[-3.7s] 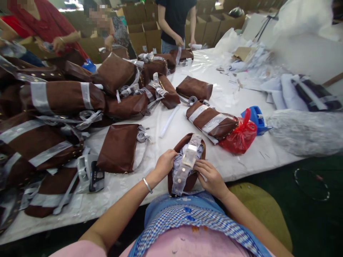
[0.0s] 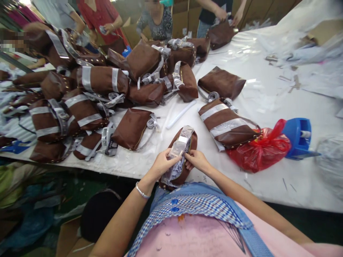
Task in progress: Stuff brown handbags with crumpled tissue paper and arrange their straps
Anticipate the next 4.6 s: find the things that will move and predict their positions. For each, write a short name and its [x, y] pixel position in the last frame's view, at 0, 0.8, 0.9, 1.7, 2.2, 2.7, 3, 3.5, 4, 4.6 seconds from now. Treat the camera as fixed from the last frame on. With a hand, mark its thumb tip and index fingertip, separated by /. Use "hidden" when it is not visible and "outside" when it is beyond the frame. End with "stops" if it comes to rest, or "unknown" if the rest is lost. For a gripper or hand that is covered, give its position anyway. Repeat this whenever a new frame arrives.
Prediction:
brown handbag with wrapped strap: [180, 157] [170, 154] [169, 152] [172, 157] [173, 156] [176, 154] [178, 153] [177, 155] [185, 147] [186, 146]
left hand: [180, 157]/[178, 152] [152, 165]/[147, 159] [154, 173]/[147, 168] [155, 182]/[152, 176] [157, 183]/[154, 178] [163, 176]/[161, 171] [165, 176]/[162, 173] [169, 178]/[165, 176] [187, 158]/[192, 157] [188, 161]/[192, 153]
right hand: [182, 154]/[186, 158] [169, 185]/[167, 174] [167, 182]/[166, 175] [160, 176]/[160, 174] [165, 172]/[169, 172] [165, 175]/[167, 172] [168, 172]/[172, 171] [172, 166]/[177, 167] [200, 158]/[196, 155] [195, 165]/[203, 163]

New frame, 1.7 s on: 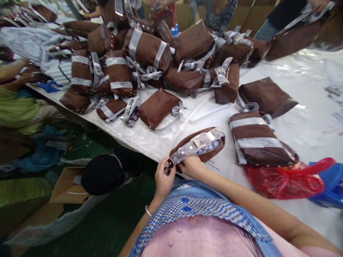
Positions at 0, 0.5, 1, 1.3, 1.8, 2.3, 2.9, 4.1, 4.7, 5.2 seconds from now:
brown handbag with wrapped strap: [197, 148] [198, 148] [201, 148] [202, 148] [202, 149] [214, 144] [213, 144] [192, 152] [190, 151] [188, 151]
left hand: [174, 165]/[171, 158] [174, 166]/[173, 161] [180, 163]/[180, 157] [182, 163]/[180, 160] [186, 166]/[182, 164] [212, 156]/[217, 157] [211, 159]/[216, 153] [206, 164]/[203, 161] unknown
right hand: [178, 161]/[177, 160] [185, 160]/[187, 162] [184, 162]/[185, 161] [187, 161]/[190, 161] [195, 157]/[198, 160] [227, 161]/[223, 157] [217, 165]/[224, 167] [207, 171]/[212, 168] unknown

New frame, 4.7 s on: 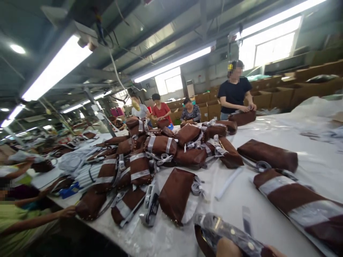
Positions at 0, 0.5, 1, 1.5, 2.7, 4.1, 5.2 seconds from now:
brown handbag with wrapped strap: outside outside outside outside [245, 252] [238, 248] [236, 242]

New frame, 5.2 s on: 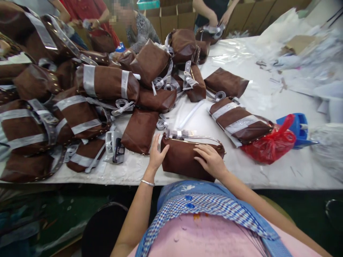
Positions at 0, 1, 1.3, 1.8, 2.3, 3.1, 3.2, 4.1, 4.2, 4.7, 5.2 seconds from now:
brown handbag with wrapped strap: [191, 157] [193, 147] [192, 148] [192, 147] [191, 147] [191, 145] [191, 145] [190, 138] [190, 136] [191, 135] [190, 131]
left hand: [167, 147]/[160, 136] [181, 164]/[187, 158] [181, 163]/[186, 161] [182, 161]/[185, 161] [181, 163]/[181, 163] [178, 159]/[180, 161] [178, 158]/[180, 161] [177, 151]/[184, 148] [177, 149]/[184, 147] [180, 147]/[187, 142] [183, 146]/[192, 143]
right hand: [196, 157]/[193, 149] [208, 160]/[202, 156] [205, 159]/[201, 159] [205, 165]/[202, 162] [202, 162]/[204, 162] [199, 151]/[198, 150] [199, 147]/[197, 139] [210, 147]/[202, 145] [208, 146]/[201, 144] [210, 144]/[203, 139] [206, 140]/[200, 137]

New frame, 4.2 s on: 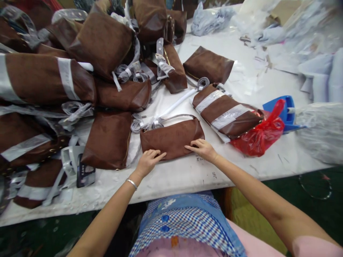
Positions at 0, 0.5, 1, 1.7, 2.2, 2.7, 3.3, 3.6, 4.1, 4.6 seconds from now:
brown handbag with wrapped strap: [171, 139] [169, 138] [167, 133] [169, 134] [177, 138] [181, 138] [179, 139] [177, 138] [173, 136] [167, 143]
left hand: [157, 158]/[165, 154] [160, 155]/[168, 148] [164, 152]/[174, 148] [170, 151]/[173, 142] [167, 145]/[159, 136] [167, 144]/[158, 135] [165, 143]/[158, 134] [165, 143]/[158, 134] [153, 142]/[140, 139] [146, 149]/[135, 143]
right hand: [193, 148]/[185, 146] [195, 145]/[186, 142] [191, 141]/[183, 139] [178, 138]/[177, 127] [179, 139]/[183, 125] [147, 131]/[151, 127] [181, 116]/[184, 119] [181, 117]/[184, 119] [197, 132]/[197, 128] [207, 143]/[199, 141]

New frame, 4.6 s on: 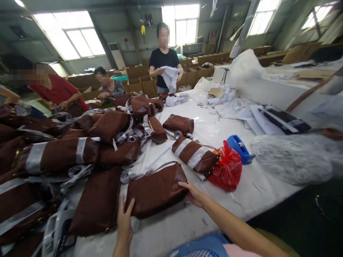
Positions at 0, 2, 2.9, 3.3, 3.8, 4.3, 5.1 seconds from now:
brown handbag with wrapped strap: [156, 191] [213, 135] stops
brown handbag with wrapped strap: [98, 201] [98, 201] [98, 201] [96, 205] [94, 211] [133, 213] [170, 204]
right hand: [180, 183]/[177, 182] [180, 205]/[177, 206] [121, 210]/[124, 211] [113, 204]/[118, 206] [88, 210]/[91, 209] [144, 215]/[149, 190] [185, 224]/[173, 208]

